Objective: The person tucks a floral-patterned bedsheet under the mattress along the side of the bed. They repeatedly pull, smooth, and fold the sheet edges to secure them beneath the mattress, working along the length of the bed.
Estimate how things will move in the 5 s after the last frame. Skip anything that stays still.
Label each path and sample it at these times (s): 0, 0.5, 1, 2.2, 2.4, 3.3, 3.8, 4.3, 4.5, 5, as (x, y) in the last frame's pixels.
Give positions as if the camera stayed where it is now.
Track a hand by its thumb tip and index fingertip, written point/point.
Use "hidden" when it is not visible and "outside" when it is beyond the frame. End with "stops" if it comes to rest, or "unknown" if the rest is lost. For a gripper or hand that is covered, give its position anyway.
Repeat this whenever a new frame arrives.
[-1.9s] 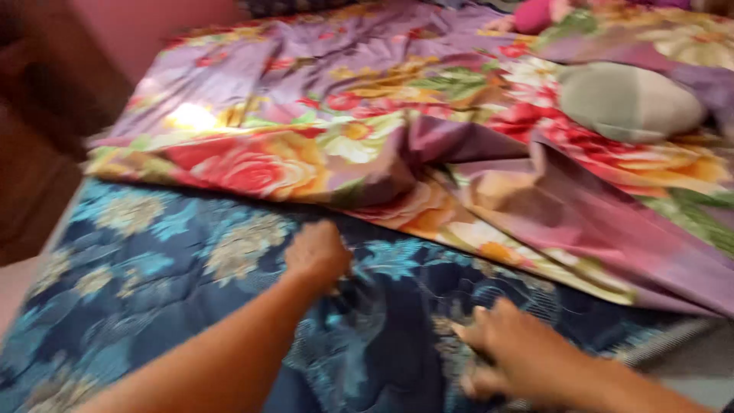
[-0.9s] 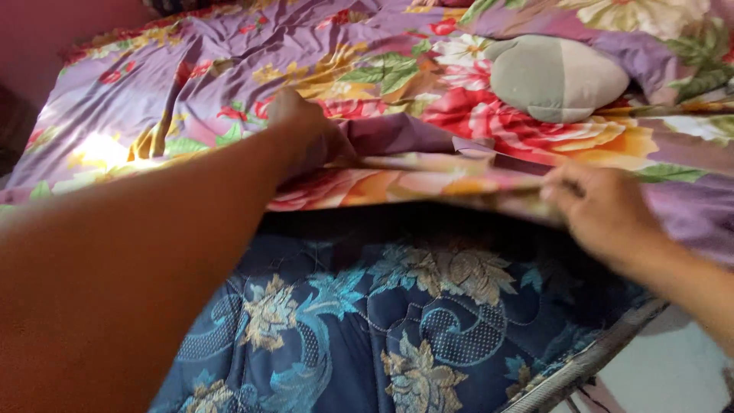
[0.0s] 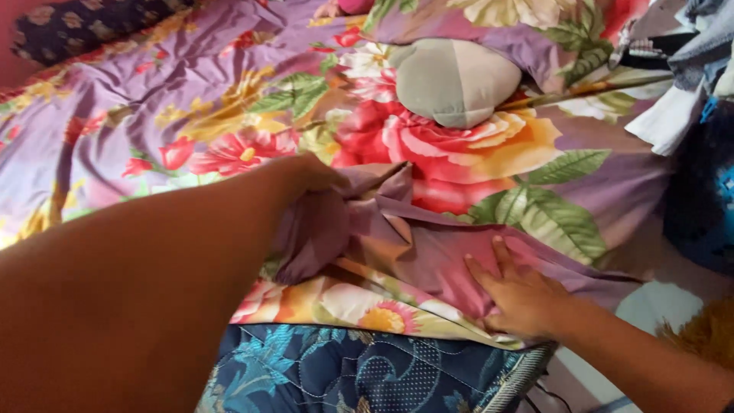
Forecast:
purple floral bedsheet: (350, 161) (341, 173) (357, 179) (343, 166) (353, 158) (404, 153) (415, 166) (434, 155) (427, 164) (444, 158)
left hand: (349, 194)/(322, 173) (351, 239)/(344, 230) (359, 146)/(332, 104) (416, 228)/(413, 204) (424, 226)/(416, 189) (406, 223)/(404, 195) (419, 235)/(402, 198) (395, 211)/(405, 193) (403, 221)/(403, 194) (507, 181)/(493, 185)
right hand: (488, 325)/(465, 257) (481, 326)/(467, 261) (485, 323)/(464, 261) (470, 315)/(464, 277) (487, 294)/(482, 288) (515, 257)/(488, 211) (517, 256)/(495, 212) (548, 252)/(506, 205) (566, 283)/(518, 211) (638, 164)/(643, 161)

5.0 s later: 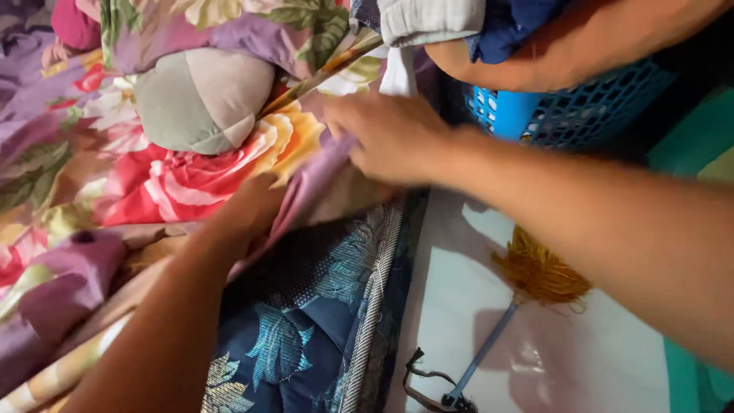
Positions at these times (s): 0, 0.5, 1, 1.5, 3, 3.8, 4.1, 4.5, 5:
purple floral bedsheet: (172, 218) (189, 217) (175, 218) stops
left hand: (288, 191)/(287, 195) (378, 237)/(329, 179) (373, 227)/(327, 174) (371, 223)/(326, 174) (372, 220)/(328, 173) (370, 214)/(326, 172) (370, 216)/(328, 173) (367, 208)/(327, 168) (366, 208)/(328, 168)
right hand: (355, 145)/(354, 143) (403, 245)/(395, 203) (410, 232)/(394, 204) (410, 234)/(401, 206) (404, 227)/(386, 185) (406, 218)/(391, 193) (407, 218)/(390, 190) stops

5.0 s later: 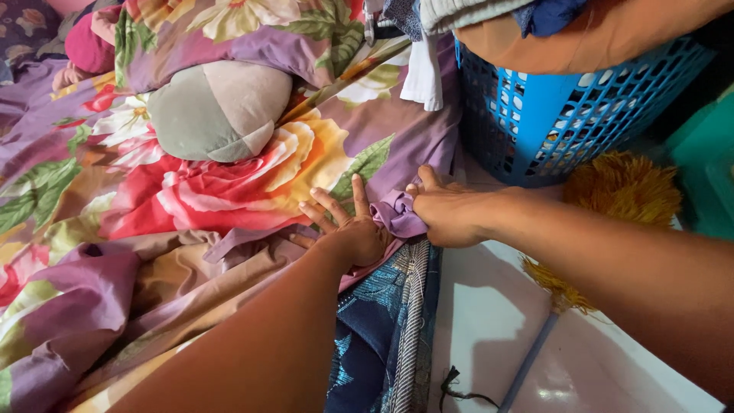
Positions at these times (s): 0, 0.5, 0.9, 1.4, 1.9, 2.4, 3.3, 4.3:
left hand: (391, 222)/(353, 181) (379, 214)/(352, 181) (385, 219)/(352, 182) (366, 210)/(357, 175) (377, 214)/(356, 179) (385, 220)/(356, 181) (369, 205)/(356, 173) (367, 211)/(357, 178)

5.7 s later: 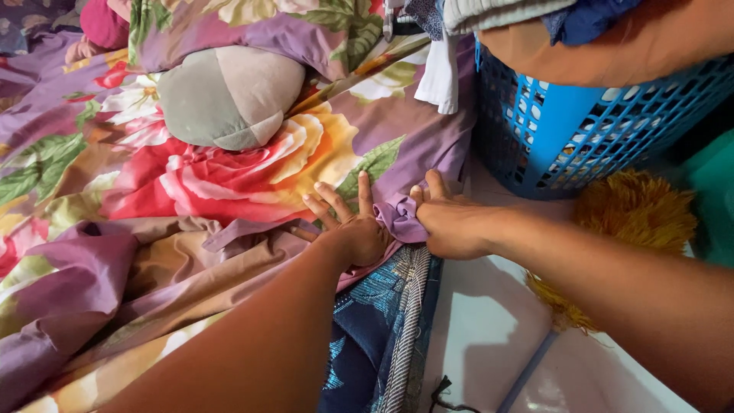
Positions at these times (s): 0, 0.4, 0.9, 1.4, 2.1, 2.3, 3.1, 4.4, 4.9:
purple floral bedsheet: (197, 218) (197, 217) (197, 217) (197, 219) (199, 217) (199, 216) (201, 214) (156, 245) (172, 213)
left hand: (366, 207)/(364, 175) (368, 206)/(363, 173) (365, 204)/(365, 171) (370, 207)/(364, 174) (364, 202)/(363, 168) (367, 210)/(361, 172) (382, 219)/(363, 170) (411, 186)/(399, 187) (425, 227)/(412, 202)
right hand: (440, 236)/(422, 195) (435, 239)/(419, 193) (440, 239)/(430, 195) (438, 239)/(425, 195) (433, 236)/(418, 189) (432, 236)/(419, 191) (433, 235)/(420, 186) (558, 149)/(504, 147) (522, 256)/(491, 219)

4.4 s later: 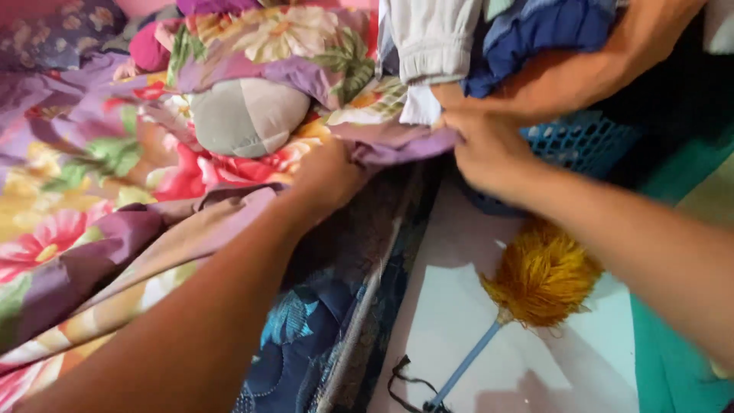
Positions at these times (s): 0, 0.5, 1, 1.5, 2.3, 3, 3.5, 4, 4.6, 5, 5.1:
purple floral bedsheet: (195, 201) (205, 183) (178, 188) (183, 177) (179, 168) (192, 170) (217, 177) (208, 177) (191, 172) stops
left hand: (368, 175)/(363, 177) (379, 205)/(374, 189) (350, 197)/(344, 203) (355, 197)/(335, 193) (350, 206)/(338, 203) (365, 210)/(351, 212) (362, 224)/(350, 220) (360, 216)/(355, 221) (376, 191)/(366, 179) (381, 201)/(368, 195) (374, 195)/(368, 189)
right hand: (465, 152)/(432, 150) (448, 230)/(428, 202) (414, 183)/(416, 196) (374, 195)/(384, 192) (429, 198)/(417, 186) (481, 189)/(450, 185) (464, 228)/(441, 228) (446, 245)/(438, 242) (435, 178)/(422, 179) (431, 210)/(416, 210) (427, 197)/(408, 194)

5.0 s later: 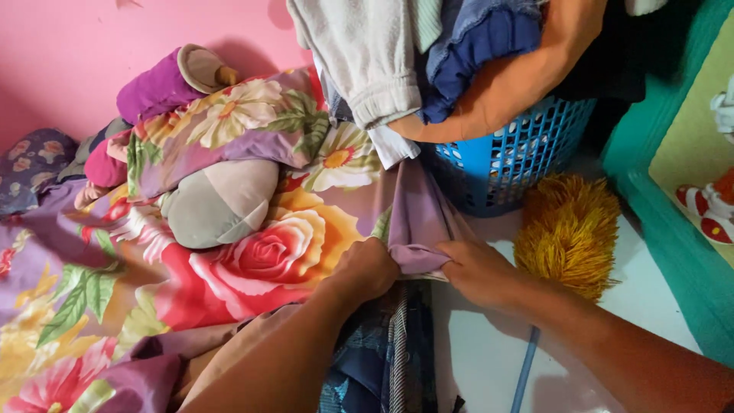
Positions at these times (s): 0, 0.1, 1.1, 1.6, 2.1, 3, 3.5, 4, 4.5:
purple floral bedsheet: (201, 298) (202, 297) (230, 284) (231, 287) (240, 285) (238, 282) stops
left hand: (393, 266)/(377, 262) (384, 262)/(375, 256) (400, 278)/(378, 263) (392, 284)/(382, 275) (397, 266)/(386, 263) (400, 262)/(395, 264) (399, 260)/(392, 262) stops
right hand: (449, 267)/(433, 269) (442, 256)/(421, 256) (459, 264)/(443, 268) (462, 264)/(441, 264) (460, 265)/(451, 275) (460, 268)/(445, 276) stops

